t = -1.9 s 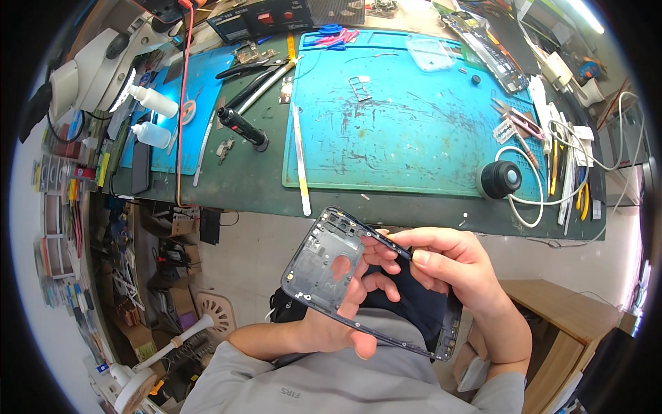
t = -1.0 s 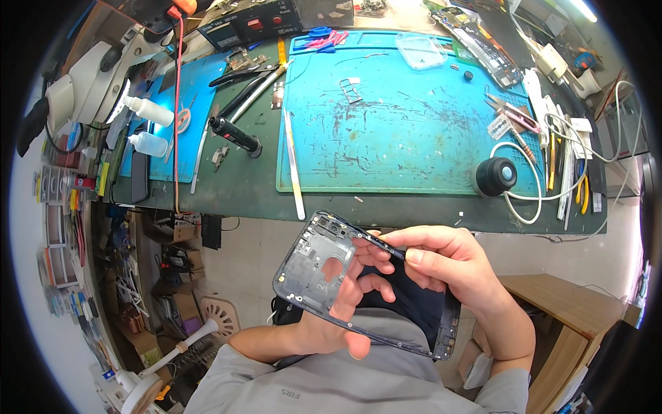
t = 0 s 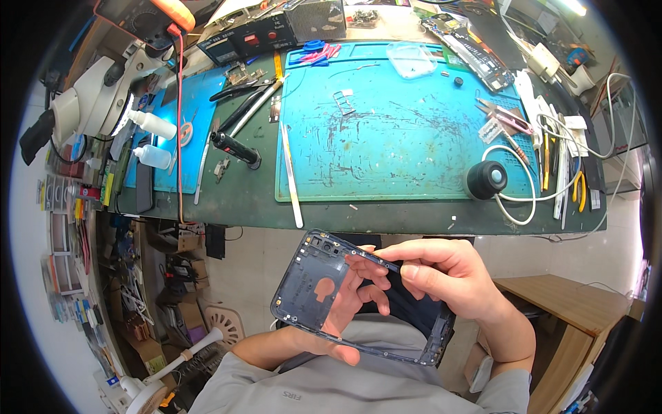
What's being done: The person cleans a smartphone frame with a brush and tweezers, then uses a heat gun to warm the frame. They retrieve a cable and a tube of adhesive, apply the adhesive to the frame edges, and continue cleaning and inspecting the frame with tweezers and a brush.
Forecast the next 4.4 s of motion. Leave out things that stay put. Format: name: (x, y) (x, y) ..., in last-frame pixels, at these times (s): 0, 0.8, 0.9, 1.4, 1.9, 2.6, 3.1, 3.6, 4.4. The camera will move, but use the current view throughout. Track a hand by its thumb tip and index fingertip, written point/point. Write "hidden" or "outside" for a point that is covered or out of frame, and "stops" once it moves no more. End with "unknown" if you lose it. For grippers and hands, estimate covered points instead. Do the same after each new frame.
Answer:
dark smartphone frame: (362, 299) (361, 298) (361, 298) (360, 298) (359, 293) (346, 183) (379, 147) (396, 156) (408, 156)
white toothbrush: (561, 182) (561, 182) (561, 182) (561, 182) (561, 182) (561, 182) (556, 170) (579, 176) (580, 259)
translucent squeeze bottle with nozzle: (154, 156) (154, 156) (154, 156) (154, 156) (154, 156) (154, 156) (154, 156) (154, 156) (167, 151)
left hand: (341, 381)/(363, 240) (345, 375)/(367, 247) (342, 383)/(366, 244) (343, 373)/(366, 243) (338, 364)/(363, 239) (293, 263)/(300, 226) (349, 207)/(332, 159) (362, 216)/(336, 171) (164, 159)/(139, 152)
right hand: (405, 273)/(377, 252) (403, 271)/(378, 251) (403, 271)/(378, 251) (401, 270)/(377, 250) (399, 267)/(377, 246) (439, 249)/(435, 217) (553, 192)/(559, 184) (581, 202)/(584, 184) (576, 288)/(564, 264)

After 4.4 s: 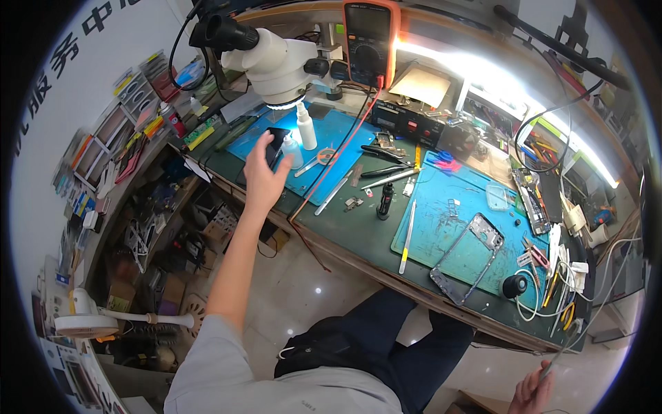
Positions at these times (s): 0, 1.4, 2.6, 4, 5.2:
dark smartphone frame: (469, 259) (469, 259) (462, 257) hidden (447, 270)
white toothbrush: (555, 357) (375, 324) (505, 342) (476, 294) (468, 304)
translucent squeeze bottle with nozzle: (293, 153) (328, 267) (297, 160) stops
left hand: (290, 158)/(270, 135) (327, 273)/(343, 262) (457, 298)/(464, 239) unknown
right hand: (547, 378)/(542, 362) (397, 338)/(375, 322) (503, 368)/(507, 341) (480, 333)/(482, 308) (483, 332)/(483, 309)

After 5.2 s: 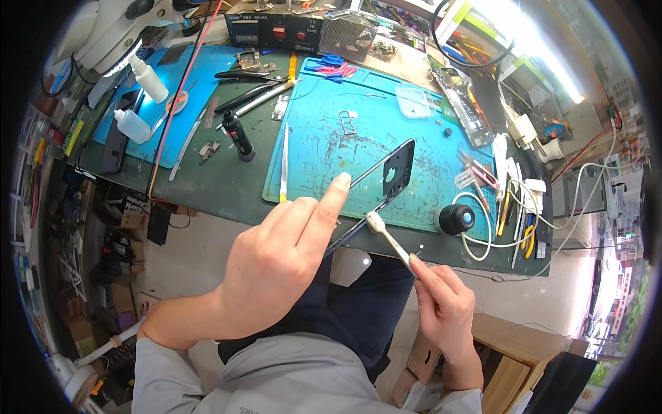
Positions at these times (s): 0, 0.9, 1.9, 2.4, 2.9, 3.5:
dark smartphone frame: (362, 202) (366, 208) (336, 176) (341, 197) (361, 190) (349, 171)
white toothbrush: (396, 246) (450, 245) (528, 235) (542, 281) (529, 245) hidden
left hand: (316, 230)/(345, 180) (315, 214)/(325, 184) (295, 201)/(306, 168) (357, 282)/(329, 213) (386, 275)/(388, 224) (258, 270)/(264, 250)
right hand: (426, 277)/(419, 251) (448, 280)/(455, 256) (510, 269)/(526, 247) (531, 293)/(546, 279) (525, 270)/(535, 258) (499, 386)/(511, 376)

